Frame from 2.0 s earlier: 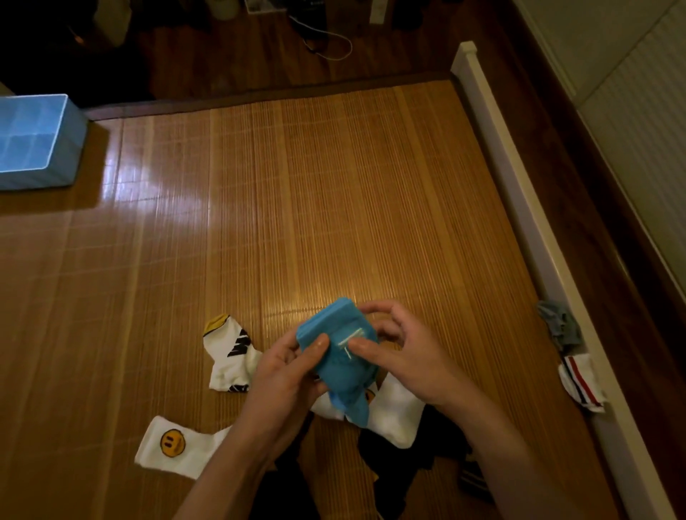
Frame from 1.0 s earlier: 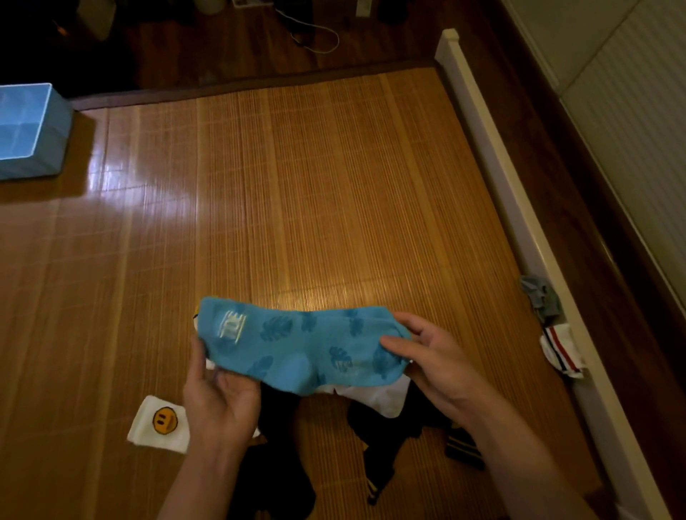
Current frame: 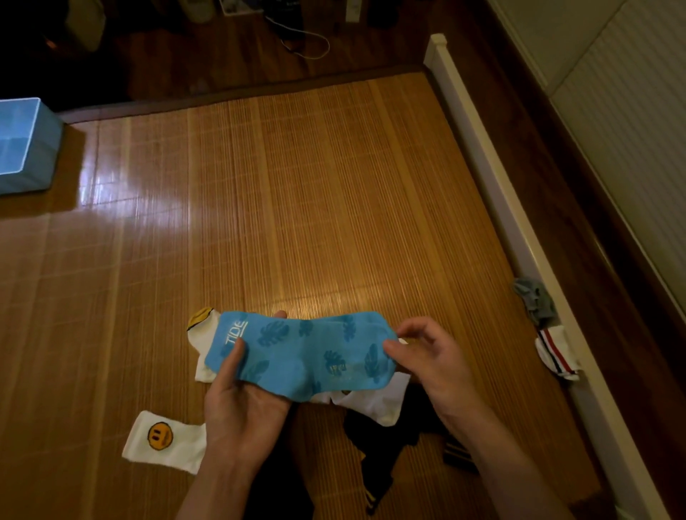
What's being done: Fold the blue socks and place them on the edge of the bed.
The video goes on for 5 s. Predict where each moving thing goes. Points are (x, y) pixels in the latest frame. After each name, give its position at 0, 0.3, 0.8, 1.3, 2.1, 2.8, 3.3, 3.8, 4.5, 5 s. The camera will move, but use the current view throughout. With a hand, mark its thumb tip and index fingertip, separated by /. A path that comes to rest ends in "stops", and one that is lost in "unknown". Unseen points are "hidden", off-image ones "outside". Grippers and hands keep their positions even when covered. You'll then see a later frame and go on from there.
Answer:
blue patterned socks: (303, 354) (311, 355) (315, 356) (310, 350) (340, 345) (305, 395) (285, 375) (315, 348) (289, 321) (315, 320)
left hand: (248, 340)/(282, 322) (261, 335)/(287, 322) (270, 334)/(295, 318) (282, 333)/(316, 322) (266, 357)/(278, 338) (298, 324)/(319, 305) unknown
right hand: (384, 341)/(393, 332) (398, 341)/(404, 343) (406, 336)/(408, 334) (384, 346)/(328, 377) (411, 294)/(384, 291) (290, 338)/(289, 338) (274, 327)/(291, 310) (309, 301)/(320, 290) (296, 333)/(308, 330) (325, 310)/(330, 304)

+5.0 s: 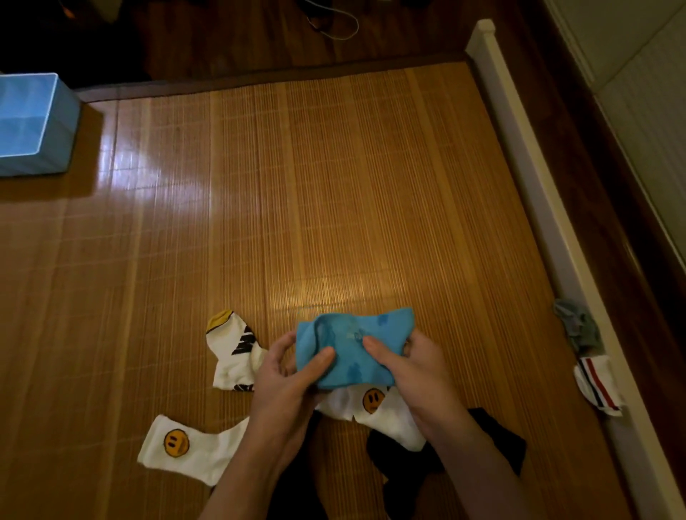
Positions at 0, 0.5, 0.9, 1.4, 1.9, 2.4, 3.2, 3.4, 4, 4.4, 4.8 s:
blue patterned socks: (352, 346) (368, 363) (382, 397) (394, 436) (390, 437) (383, 442) (380, 454) (384, 452) (374, 457) (373, 455) (359, 445)
left hand: (334, 356)/(315, 332) (360, 377)/(350, 348) (373, 391)/(372, 369) (388, 368)/(389, 367) (388, 384)/(390, 374) (381, 394)/(386, 367) (379, 418)/(388, 387) (379, 415)/(381, 382) (370, 426)/(377, 397) (365, 418)/(375, 393) (354, 406)/(363, 376)
right hand: (364, 336)/(367, 327) (386, 334)/(386, 332) (394, 356)/(386, 351) (395, 376)/(385, 356) (408, 383)/(396, 370) (404, 384)/(391, 382) (404, 404)/(386, 381) (401, 404)/(389, 384) (388, 420)/(380, 391) (376, 416)/(367, 389) (374, 414)/(363, 401)

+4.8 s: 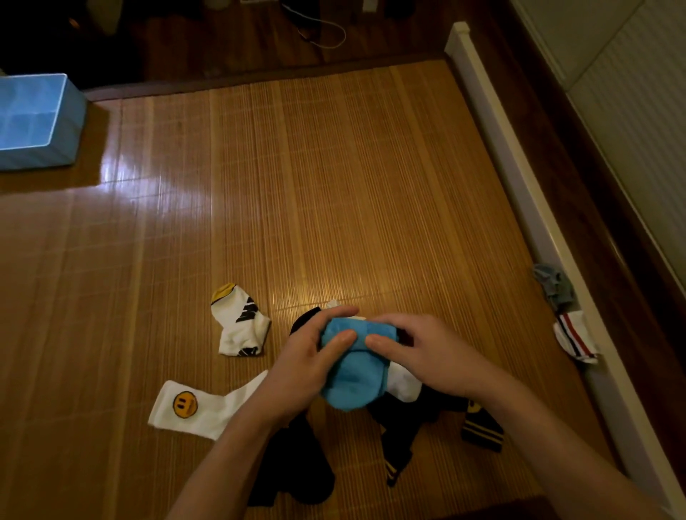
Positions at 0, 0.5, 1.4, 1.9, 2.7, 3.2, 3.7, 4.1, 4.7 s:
blue patterned socks: (356, 362) (367, 352) (380, 346) (381, 340) (403, 333) (445, 357) (510, 380) (604, 387) (605, 391)
left hand: (351, 330)/(358, 308) (363, 343)/(362, 320) (378, 335)/(371, 311) (380, 350)/(378, 316) (398, 344)/(403, 320) (442, 377)/(437, 351) (498, 374)/(496, 365) (596, 385)/(566, 379) (606, 388)/(584, 388)
right hand: (368, 332)/(359, 327) (380, 328)/(372, 316) (386, 327)/(378, 311) (382, 355)/(366, 325) (401, 338)/(398, 316) (454, 374)/(453, 355) (511, 387)/(511, 363) (596, 401)/(616, 395) (584, 413)/(622, 396)

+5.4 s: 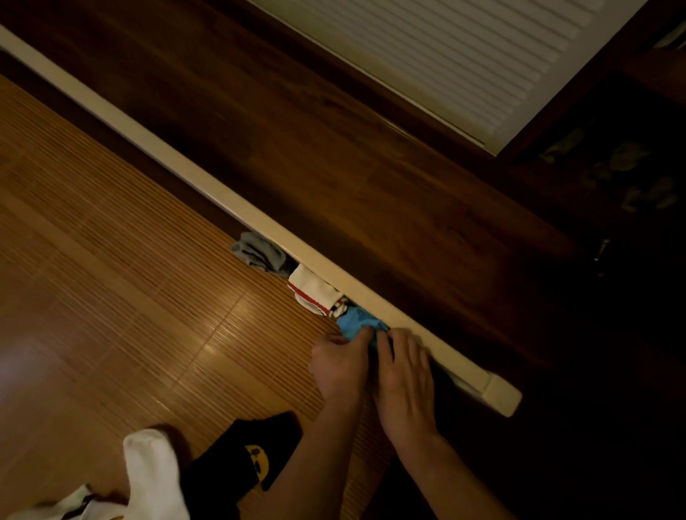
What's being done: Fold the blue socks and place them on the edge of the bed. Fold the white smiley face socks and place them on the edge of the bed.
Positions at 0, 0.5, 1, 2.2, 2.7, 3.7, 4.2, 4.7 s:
white smiley face sock: (152, 485) (152, 485) (152, 485) (152, 485) (146, 508) outside outside outside
left hand: (365, 324)/(354, 339) (366, 316)/(354, 326) (364, 318)/(358, 331) (194, 472)/(215, 462) outside outside outside outside
right hand: (376, 391)/(383, 343) (371, 358)/(377, 328) (383, 356)/(381, 334) (250, 457)/(233, 438) (161, 517)/(184, 502) outside outside outside

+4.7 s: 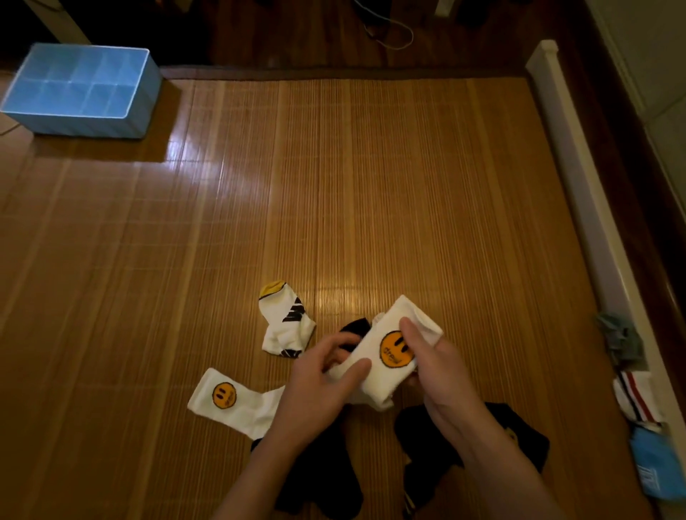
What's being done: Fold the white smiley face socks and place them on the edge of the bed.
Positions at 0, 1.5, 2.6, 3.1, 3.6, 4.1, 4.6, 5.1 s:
white smiley face sock: (386, 359) (218, 369) (301, 344) (338, 334) (388, 330) (460, 291) (399, 287) (389, 295)
white smiley face sock: (242, 405) (242, 405) (284, 439) (341, 402) (351, 401) (344, 358) (352, 291) (365, 296)
left hand: (367, 359)/(364, 336) (191, 360)/(203, 358) (249, 402)/(265, 421) (293, 316)/(325, 311) (416, 338)/(415, 320) (342, 313)/(348, 311) (370, 306)/(388, 307) (394, 322)/(387, 302)
right hand: (401, 319)/(386, 330) (388, 375)/(399, 368) (316, 330)/(300, 329) (402, 324)/(374, 313) (416, 291)/(411, 291) (487, 268)/(493, 243) (406, 303)/(410, 274) (395, 314)/(407, 277)

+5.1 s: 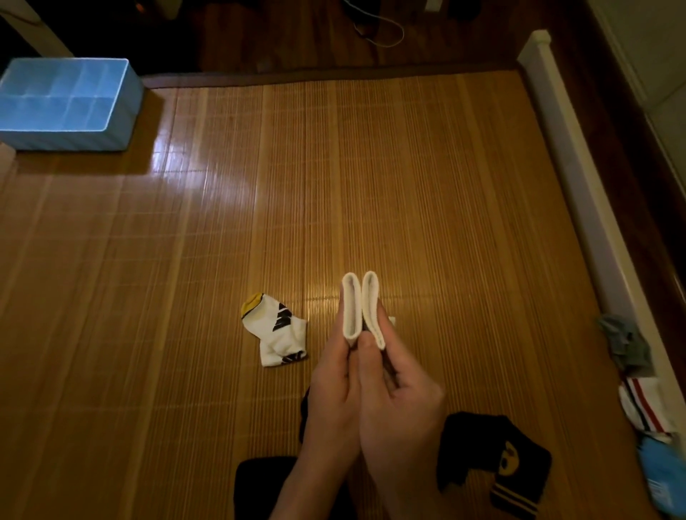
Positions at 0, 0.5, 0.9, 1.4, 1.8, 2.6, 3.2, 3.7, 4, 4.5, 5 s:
white smiley face sock: (372, 311) (353, 306) (369, 337) (418, 308) (438, 322) (445, 338) (442, 344) (402, 335) (419, 345) (422, 338) (417, 359)
white smiley face sock: (352, 309) (334, 306) (346, 313) (407, 308) (431, 318) (438, 333) (438, 344) (398, 327) (413, 336) (417, 330) (412, 354)
left hand: (371, 346)/(367, 321) (358, 338)/(365, 313) (343, 324)/(363, 296) (377, 370)/(360, 375) (353, 360)/(354, 340) (352, 376)/(365, 351) (429, 360)/(434, 331) unknown
right hand: (368, 340)/(381, 298) (367, 337)/(340, 303) (358, 308)/(352, 283) (466, 220)/(469, 217) (511, 242)/(508, 243) (518, 269)/(511, 269) (488, 253)/(493, 223) (482, 269)/(483, 257) (488, 253)/(479, 211) (561, 222)/(458, 253) (409, 326)/(399, 304)

